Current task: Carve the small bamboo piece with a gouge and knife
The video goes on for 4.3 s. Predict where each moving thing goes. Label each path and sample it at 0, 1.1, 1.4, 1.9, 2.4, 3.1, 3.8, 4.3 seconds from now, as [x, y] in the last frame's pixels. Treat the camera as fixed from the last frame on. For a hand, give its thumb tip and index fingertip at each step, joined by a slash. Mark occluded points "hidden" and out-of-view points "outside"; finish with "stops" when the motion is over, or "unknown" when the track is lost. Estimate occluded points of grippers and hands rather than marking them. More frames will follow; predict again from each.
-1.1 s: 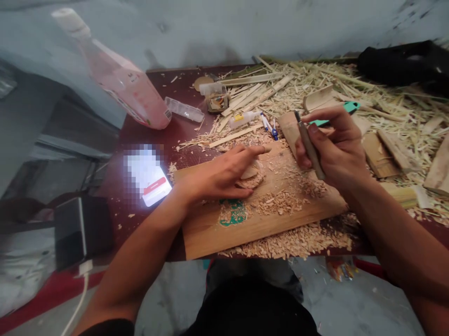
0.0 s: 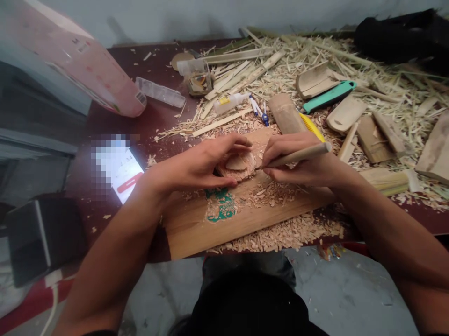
wooden-handled carving gouge: [295, 157] [271, 157] hidden hidden hidden [279, 164] stops
small round carved bamboo piece: [238, 164] [235, 163] [240, 161] [247, 154] [245, 154] [247, 151] stops
left hand: [236, 181]/[254, 151] [235, 182]/[248, 132] [238, 180]/[256, 135] [248, 182]/[257, 113] [251, 182]/[261, 108] [254, 178]/[273, 110] stops
right hand: [265, 168]/[266, 172] [267, 149]/[253, 143] [252, 176]/[244, 151] [258, 176]/[253, 149] [260, 180]/[256, 148] [264, 148]/[253, 141] [263, 145]/[255, 136] [260, 145]/[258, 131]

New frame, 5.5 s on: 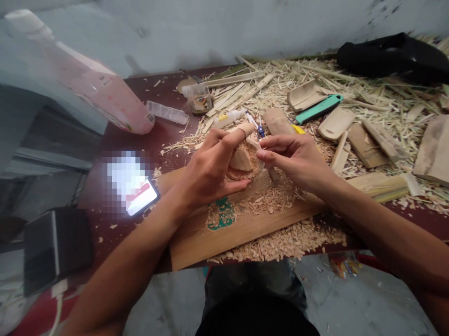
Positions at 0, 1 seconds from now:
right hand: [251, 161]/[252, 150] [246, 172]/[255, 164]

